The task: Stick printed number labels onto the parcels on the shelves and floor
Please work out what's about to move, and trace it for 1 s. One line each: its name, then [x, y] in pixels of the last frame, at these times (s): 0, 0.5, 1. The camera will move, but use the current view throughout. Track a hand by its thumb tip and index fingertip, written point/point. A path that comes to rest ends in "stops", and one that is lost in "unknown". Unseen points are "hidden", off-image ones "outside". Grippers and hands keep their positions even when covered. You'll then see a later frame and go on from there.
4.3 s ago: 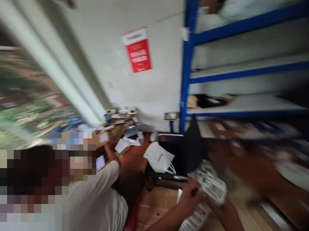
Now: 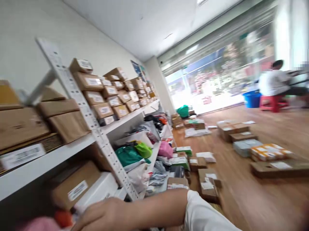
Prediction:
white number label 2011: hidden [88, 229] outside
right hand: outside outside/[86, 229] [3, 134]/outside

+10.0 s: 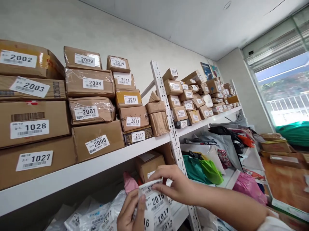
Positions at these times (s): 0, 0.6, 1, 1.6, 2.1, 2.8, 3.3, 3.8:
strip of printed number labels: [154, 209] [171, 185] [176, 186] [181, 189] [199, 179] [178, 178] [181, 181] [179, 182]
white number label 2015: [150, 187] [161, 158] [164, 122] [161, 122] stops
white number label 2016: [157, 200] [168, 167] [172, 154] [170, 152] [190, 151] [161, 107] stops
right hand: [154, 192]/[148, 187] [171, 152]/[170, 153] [175, 121]/[175, 123] [181, 146]/[174, 139] [193, 149]/[191, 148] [163, 105]/[163, 105] [169, 116]/[168, 112] [177, 155]/[179, 150]

